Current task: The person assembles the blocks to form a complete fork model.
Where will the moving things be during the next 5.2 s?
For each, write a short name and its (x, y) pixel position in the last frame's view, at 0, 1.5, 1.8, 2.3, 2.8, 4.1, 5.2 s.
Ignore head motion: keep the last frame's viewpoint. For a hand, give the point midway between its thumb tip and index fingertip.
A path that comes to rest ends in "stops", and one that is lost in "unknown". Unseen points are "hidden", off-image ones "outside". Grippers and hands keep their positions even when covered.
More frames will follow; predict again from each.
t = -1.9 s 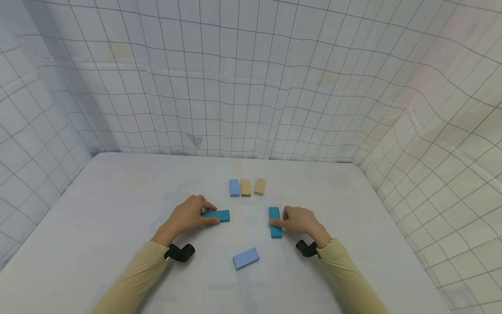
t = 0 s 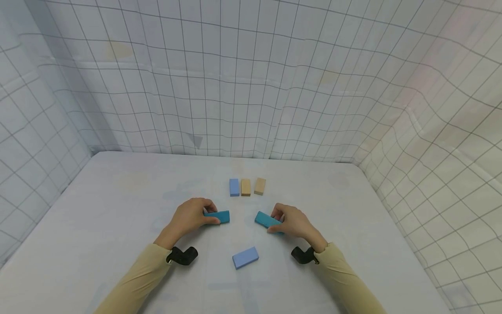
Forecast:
long teal block: (217, 217) (235, 218) (243, 221) (245, 221) (245, 221) stops
long teal block: (269, 222) (270, 209) (270, 208) (270, 209) (270, 211) (256, 203) (250, 202)
left hand: (210, 217) (227, 215) (234, 218) (236, 218) (236, 219) stops
right hand: (262, 225) (262, 212) (263, 211) (262, 211) (262, 213) (250, 202) (247, 199)

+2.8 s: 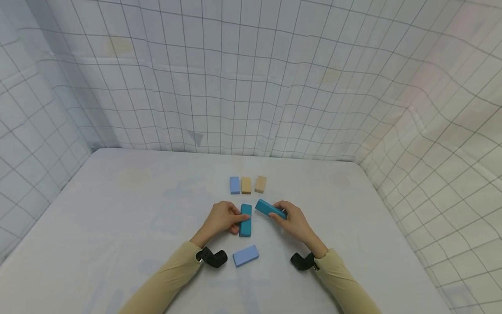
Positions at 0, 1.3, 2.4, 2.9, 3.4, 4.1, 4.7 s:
long teal block: (271, 209) (256, 201) (250, 201) stops
right hand: (263, 212) (251, 200) (247, 197) (248, 198) stops

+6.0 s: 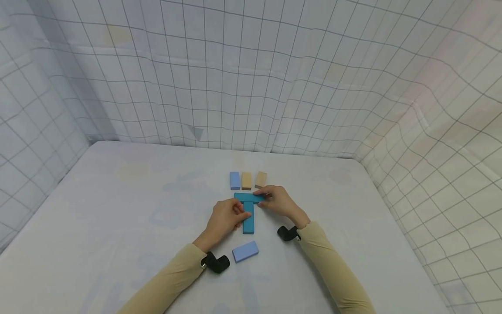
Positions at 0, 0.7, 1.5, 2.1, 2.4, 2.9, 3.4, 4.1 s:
right hand: (248, 199) (248, 199) (249, 199) (249, 199) (248, 199) (249, 200) (252, 204) (245, 249)

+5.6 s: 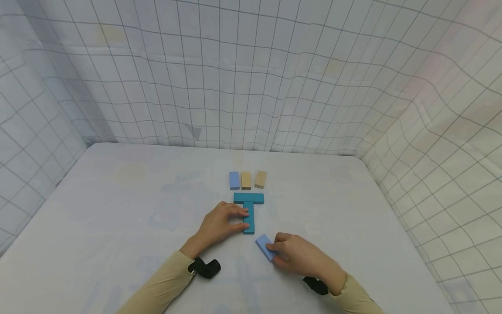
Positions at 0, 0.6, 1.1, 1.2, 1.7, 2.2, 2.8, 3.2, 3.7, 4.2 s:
longer light blue block: (267, 248) (266, 248) (263, 250) (262, 250) (255, 251) (252, 250) (249, 248) stops
right hand: (262, 252) (257, 254) (254, 255) (253, 255) (247, 257) unknown

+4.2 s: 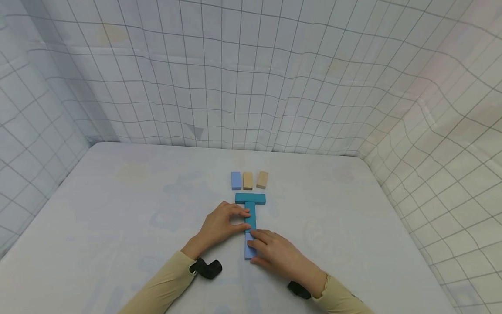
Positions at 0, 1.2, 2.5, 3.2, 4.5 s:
left hand: (243, 222) (243, 225) (247, 231) stops
right hand: (242, 253) (242, 252) (253, 257) (253, 257) (258, 221)

